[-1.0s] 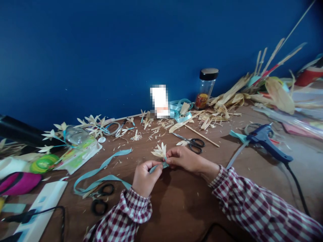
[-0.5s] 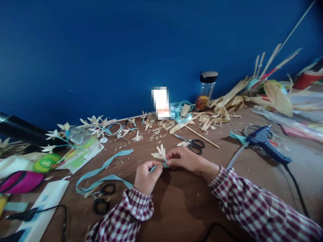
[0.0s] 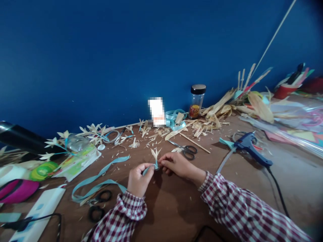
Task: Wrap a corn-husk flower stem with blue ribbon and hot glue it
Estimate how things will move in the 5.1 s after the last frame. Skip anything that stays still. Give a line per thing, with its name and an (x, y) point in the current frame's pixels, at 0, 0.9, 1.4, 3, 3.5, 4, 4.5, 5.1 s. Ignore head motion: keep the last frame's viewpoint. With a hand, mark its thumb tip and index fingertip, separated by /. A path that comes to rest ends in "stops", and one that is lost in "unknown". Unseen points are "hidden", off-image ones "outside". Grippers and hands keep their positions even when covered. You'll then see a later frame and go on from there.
long light-blue ribbon strip: (91, 180) (90, 186) (82, 195) (82, 195) (82, 195) (82, 195) (77, 191) (74, 190)
left hand: (155, 166)/(156, 167) (148, 185)/(141, 173) (171, 235)/(158, 206) outside/(170, 221) (143, 205)/(147, 196) (143, 173)/(146, 170) (152, 166)/(151, 168) (156, 171)/(151, 166)
right hand: (161, 163)/(159, 165) (160, 196)/(153, 191) (171, 239)/outside outside (193, 174)/(196, 182) (188, 153)/(185, 152) (189, 152)/(187, 154) (191, 149)/(188, 153)

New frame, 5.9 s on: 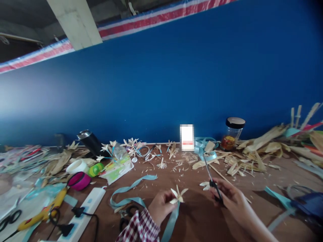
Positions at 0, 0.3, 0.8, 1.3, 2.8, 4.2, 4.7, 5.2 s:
corn-husk flower: (178, 197) (194, 205) (197, 205) (197, 207) (209, 217) (204, 217) (202, 215) (200, 215)
long light-blue ribbon strip: (115, 195) (116, 194) (118, 193) (118, 193) (125, 192) (126, 189) stops
black-handled scissors: (209, 187) (206, 188) (212, 185) (213, 186) (207, 195) (204, 195) stops
left hand: (180, 204)/(181, 203) (189, 199)/(188, 194) (185, 198)/(184, 196) (188, 205)/(190, 203) (204, 204)/(199, 208) (199, 204)/(200, 201) unknown

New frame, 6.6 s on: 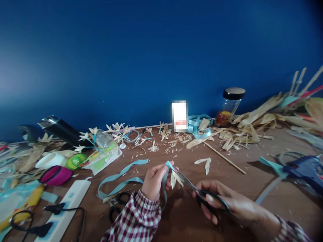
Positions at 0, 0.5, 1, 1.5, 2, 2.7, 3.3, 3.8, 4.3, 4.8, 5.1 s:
corn-husk flower: (175, 177) (176, 179) (181, 182) (184, 185) (184, 184) (184, 183) (184, 184) (185, 185) (186, 187) (187, 189) (187, 191)
black-handled scissors: (197, 191) (197, 191) (196, 191) (197, 191) (199, 189) (199, 188) (199, 189) (198, 190) (201, 191) (202, 193) (203, 196)
left hand: (170, 164)/(174, 162) (172, 165)/(176, 164) (176, 169)/(181, 169) (181, 171)/(185, 173) (180, 172)/(184, 171) (182, 172)/(184, 172) (181, 173)/(183, 171) (183, 174)/(182, 179) unknown
right hand: (204, 197)/(196, 198) (206, 199)/(195, 199) (204, 198)/(195, 197) (203, 199)/(195, 197) (204, 193)/(197, 196) (205, 191)/(197, 195) (205, 191)/(197, 195) (206, 195)/(196, 195) (209, 193)/(197, 202) (213, 185)/(198, 206) (212, 190)/(197, 209)

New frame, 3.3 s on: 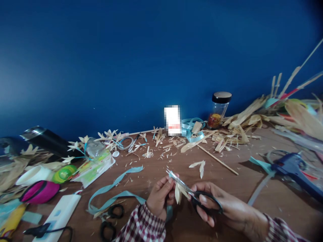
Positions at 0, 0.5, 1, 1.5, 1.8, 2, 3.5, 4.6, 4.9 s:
corn-husk flower: (179, 190) (179, 191) (180, 193) (182, 195) stops
long light-blue ribbon strip: (94, 196) (94, 195) (95, 195) (96, 195) (97, 195) (97, 194) (100, 193) stops
black-handled scissors: (193, 194) (192, 195) (195, 196) (196, 199) (196, 201) (196, 201) (199, 199) stops
left hand: (174, 179)/(177, 177) (177, 179)/(177, 185) unknown
right hand: (198, 196)/(192, 200) (200, 200)/(191, 201) (202, 198)/(192, 208) (206, 189)/(192, 213) (205, 195)/(192, 216) (207, 196)/(191, 215) (208, 196)/(195, 213) (204, 197)/(196, 216) (204, 195)/(199, 215)

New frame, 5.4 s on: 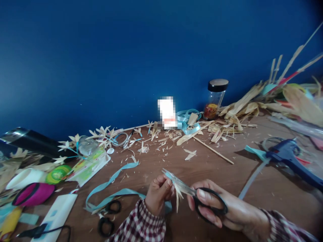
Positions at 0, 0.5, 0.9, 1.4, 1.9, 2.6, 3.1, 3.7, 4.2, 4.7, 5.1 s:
corn-husk flower: (178, 191) (178, 192) (177, 192) (178, 193) (169, 186) (173, 191) (175, 193) (176, 193) (188, 214) (189, 203) (184, 199)
long light-blue ribbon strip: (91, 194) (91, 194) (91, 194) (90, 194) (90, 195) (89, 195) (88, 196) (88, 195) (88, 197) (86, 200) (85, 200)
black-handled scissors: (194, 194) (195, 197) (194, 196) (196, 194) (199, 195) (198, 196) (195, 196) (196, 197) (220, 219) (217, 219) (214, 220)
left hand: (173, 180)/(174, 184) (172, 179)/(172, 183) (171, 179)/(172, 186) (168, 177)/(169, 183) (163, 174)/(167, 176) (168, 177)/(171, 181) (171, 180)/(172, 185) (172, 181)/(174, 187) (188, 199)/(190, 206) (184, 189)/(189, 188) (181, 187)/(186, 182)
right hand: (197, 190)/(193, 211) (199, 196)/(190, 213) (199, 192)/(190, 211) (202, 189)/(198, 209) (209, 197)/(201, 215) (207, 200)/(199, 213) (203, 198)/(195, 214) (200, 198)/(198, 213) (227, 219)/(223, 240) unknown

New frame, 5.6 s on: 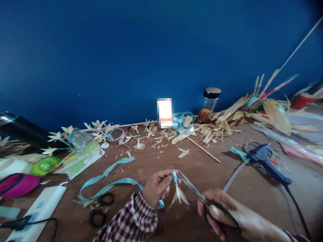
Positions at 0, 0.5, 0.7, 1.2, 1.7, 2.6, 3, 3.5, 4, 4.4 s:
corn-husk flower: (178, 192) (179, 187) (179, 187) (181, 190) (180, 193) (182, 197) (182, 203) (183, 213) (183, 216) (182, 178)
black-handled scissors: (203, 200) (202, 202) (202, 202) (201, 202) (201, 202) (197, 203) (196, 203) (204, 210) (199, 207) (208, 164)
left hand: (174, 176)/(178, 172) (174, 174)/(175, 171) (173, 174)/(175, 171) (176, 177)/(176, 175) (179, 181)/(177, 175) (179, 181)/(178, 185) (183, 188)/(181, 193) (187, 198)/(184, 204) (188, 199)/(184, 204) (175, 175)/(175, 169)
right hand: (210, 207)/(201, 214) (211, 214)/(201, 219) (209, 210)/(200, 215) (207, 210)/(198, 216) (207, 210)/(199, 217) (202, 210)/(194, 217) (200, 207)/(196, 217) (211, 213)/(205, 228) (210, 207)/(201, 221) (212, 174)/(209, 161)

